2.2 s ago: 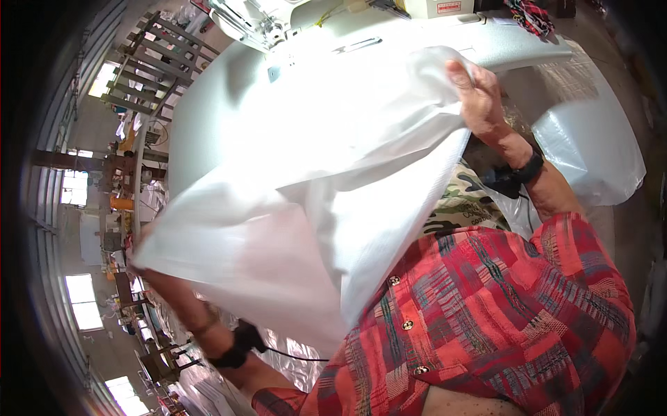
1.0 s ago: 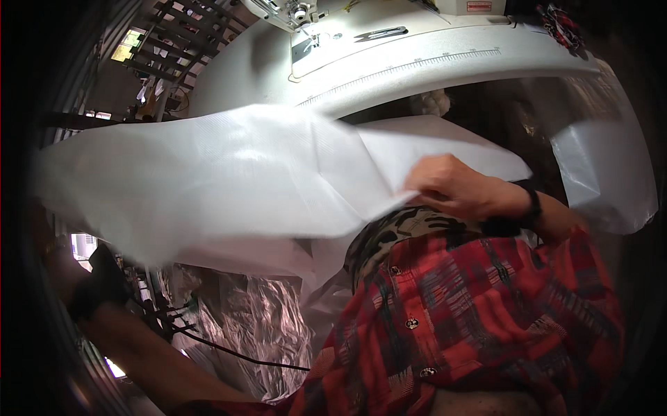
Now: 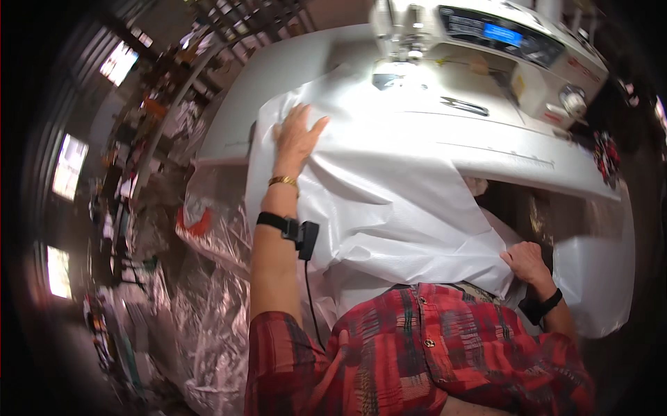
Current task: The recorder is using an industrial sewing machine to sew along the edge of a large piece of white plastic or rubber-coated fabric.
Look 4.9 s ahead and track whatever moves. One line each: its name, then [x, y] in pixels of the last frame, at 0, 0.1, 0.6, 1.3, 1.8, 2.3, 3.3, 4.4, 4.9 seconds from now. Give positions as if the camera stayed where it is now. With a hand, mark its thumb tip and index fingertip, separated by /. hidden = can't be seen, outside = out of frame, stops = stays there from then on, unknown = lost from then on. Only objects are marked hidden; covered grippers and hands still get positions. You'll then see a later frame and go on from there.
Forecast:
white woven plastic sheet: [380, 192] [376, 195] [334, 202] [337, 200] [338, 202] [338, 200] [335, 204] [336, 204] [330, 204]
clear plastic liner bag: [214, 260] [214, 260] [214, 260] [232, 227] [230, 230] [236, 229] [238, 230] [238, 229] [231, 230]
left hand: [328, 120]/[307, 107] [337, 119]/[316, 104] [265, 161]/[267, 151] [247, 205]/[247, 209] [255, 200]/[250, 199] [249, 225]/[249, 224] [240, 222]/[241, 223] [236, 223]/[238, 225] [233, 240]/[229, 239]
right hand: [501, 253]/[510, 255] [495, 240]/[501, 235] [340, 114]/[333, 104] [348, 111]/[345, 102] stops

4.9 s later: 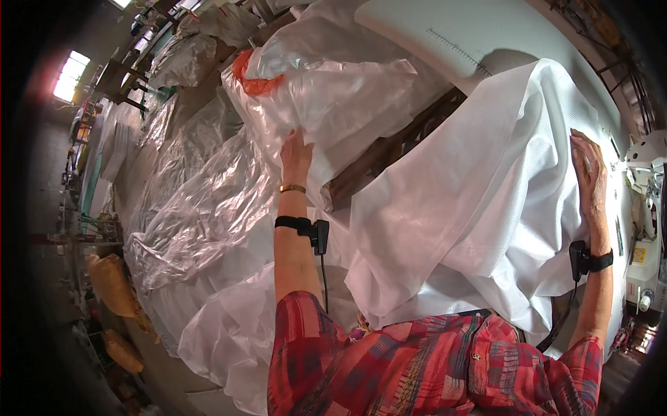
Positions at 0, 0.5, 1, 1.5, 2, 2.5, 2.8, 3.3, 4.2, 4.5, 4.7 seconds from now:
white woven plastic sheet: [479, 198] [484, 200] [490, 203] [500, 207] [559, 254] stops
clear plastic liner bag: [313, 120] [308, 117] [278, 140] [274, 196] [371, 245] [541, 354] [519, 249] [445, 232] [528, 317] [533, 321] [534, 314]
left hand: [303, 131]/[298, 127] [312, 127]/[316, 123] [328, 126]/[326, 115] [462, 130]/[474, 99] [611, 340]/[617, 333] unknown
right hand: [575, 150]/[573, 137] [575, 150]/[573, 137] [574, 149]/[572, 136] [573, 142]/[572, 129] [551, 168]/[567, 117] [554, 336]/[543, 321] [637, 250]/[633, 238] [584, 277]/[603, 254] [614, 283]/[612, 276] [615, 288]/[617, 283] [614, 282]/[622, 260]

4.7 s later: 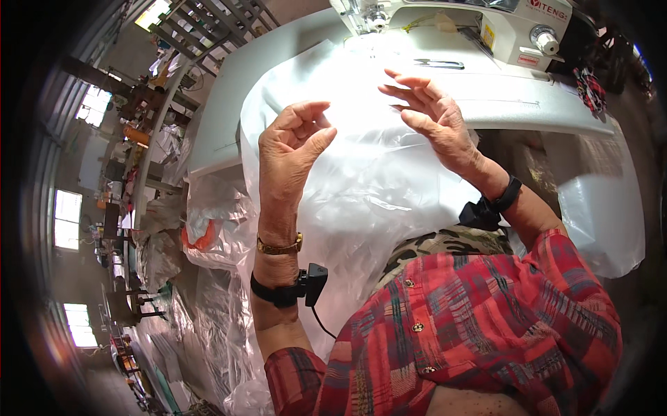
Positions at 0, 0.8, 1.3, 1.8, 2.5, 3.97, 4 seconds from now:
white woven plastic sheet: [360, 166] [360, 166] [360, 166] [358, 149] [357, 155] [398, 150] [399, 151]
clear plastic liner bag: [333, 229] [333, 214] [317, 168] [331, 161] [333, 165] [369, 214] [370, 215]
left hand: [333, 132]/[329, 105] [322, 103]/[322, 105] [282, 27]/[277, 30] [303, 60]/[299, 60] [312, 62]/[308, 66] [365, 61]/[361, 77] [364, 60]/[360, 78]
right hand: [404, 112]/[392, 92] [363, 130]/[348, 94] [377, 100]/[378, 100] [382, 111]/[384, 102] [405, 127]/[404, 119] [412, 56]/[415, 61] [413, 55]/[416, 61]

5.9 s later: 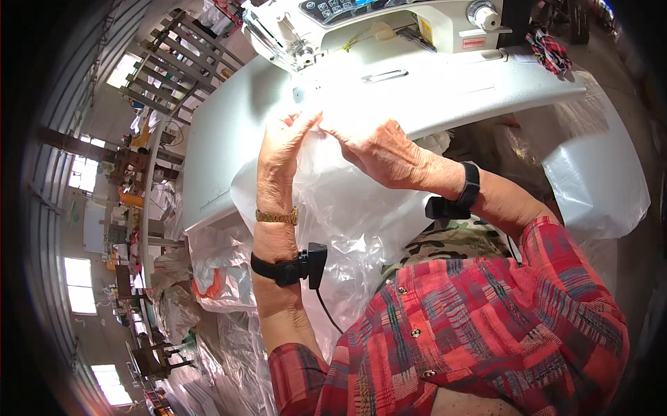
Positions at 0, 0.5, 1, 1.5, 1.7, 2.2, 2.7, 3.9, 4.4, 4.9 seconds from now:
white woven plastic sheet: [344, 198] [360, 183] [356, 180] [354, 179] [355, 178] [356, 172] [332, 185] [332, 185] [331, 188] [323, 204]
clear plastic liner bag: [339, 244] [348, 228] [350, 221] [329, 217] [328, 214] [340, 221] [307, 238] [288, 257] [296, 254] [296, 259]
left hand: [310, 103]/[317, 105] [323, 94]/[325, 92] [331, 105]/[324, 101] [333, 115]/[324, 98] [330, 111]/[320, 98] [329, 143]/[308, 124] [323, 265]/[314, 263] [351, 239]/[337, 217] [341, 237]/[338, 232] [366, 236]/[367, 236]
right hand: [349, 144]/[329, 125] [336, 100]/[336, 99] [338, 112]/[337, 104] [333, 110]/[331, 99] [331, 109]/[334, 98] [328, 86]/[330, 79] [360, 179]/[359, 179] [368, 289]/[367, 279] [385, 161]/[391, 154] [390, 256]/[397, 251]

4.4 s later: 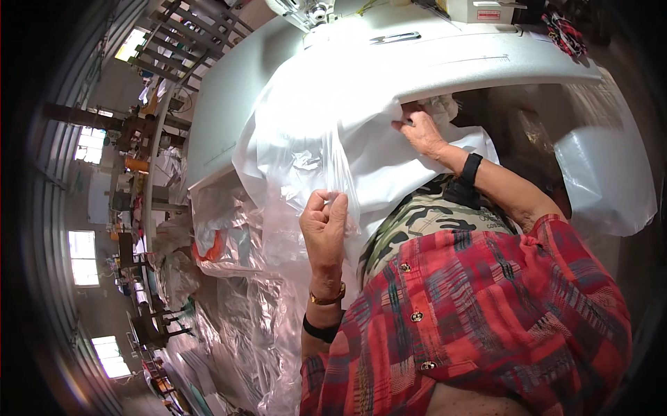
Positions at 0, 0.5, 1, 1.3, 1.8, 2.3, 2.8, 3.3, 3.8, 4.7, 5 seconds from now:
white woven plastic sheet: [339, 151] [328, 157] [346, 165] [319, 159] [301, 159] [321, 175] [326, 166] [324, 128] [342, 122] [322, 129] [318, 125]
clear plastic liner bag: [297, 213] [297, 218] [300, 215] [276, 184] [259, 207] [295, 220] [292, 207] [284, 179] [285, 148] [287, 198] [287, 198]
left hand: [345, 198]/[343, 193] [372, 198]/[373, 198] [358, 210]/[362, 210] [294, 203]/[297, 201] [352, 226]/[351, 227] [374, 231]/[373, 224] [358, 233]/[354, 206] [336, 158]/[343, 150] [328, 81]/[330, 83] [350, 237]/[350, 235] [331, 218]/[334, 207]
right hand: [397, 128]/[403, 122] [396, 221]/[403, 217] [401, 281]/[391, 270] [351, 186]/[343, 173] [314, 246]/[303, 242] [363, 113]/[362, 108] [335, 92]/[340, 73] [337, 92]/[342, 72] [343, 82]/[342, 77] [368, 164]/[364, 131] [352, 161]/[348, 165]

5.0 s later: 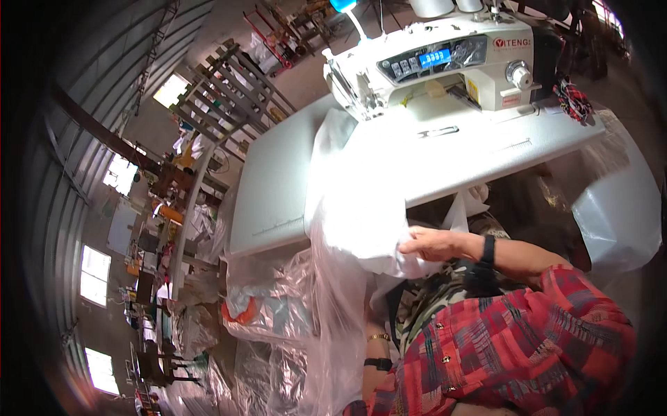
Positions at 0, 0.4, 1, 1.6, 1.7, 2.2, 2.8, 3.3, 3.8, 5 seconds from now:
white woven plastic sheet: [365, 208] [387, 219] [343, 230] [373, 232] [374, 232] [384, 244] [378, 250] [375, 250] [386, 251] [374, 250]
clear plastic liner bag: [333, 270] [309, 251] [240, 227] [291, 269] [291, 269] [291, 269] [291, 269] [291, 269] [291, 269] [293, 252]
left hand: [368, 293]/[371, 283] [313, 300]/[312, 294] [247, 283]/[237, 284] [369, 312]/[347, 306] [382, 314]/[361, 304] [336, 352]/[333, 349] [324, 376]/[321, 372] [333, 375]/[327, 369] [347, 380]/[334, 374] [304, 276]/[304, 276]
right hand: [398, 242]/[393, 245] [453, 215]/[429, 230] [402, 262]/[387, 274] [428, 244]/[422, 251] [430, 240]/[427, 252] [443, 257]/[448, 269] [448, 287]/[446, 289] [449, 273]/[456, 272] [463, 257]/[477, 261] [385, 167]/[379, 168]

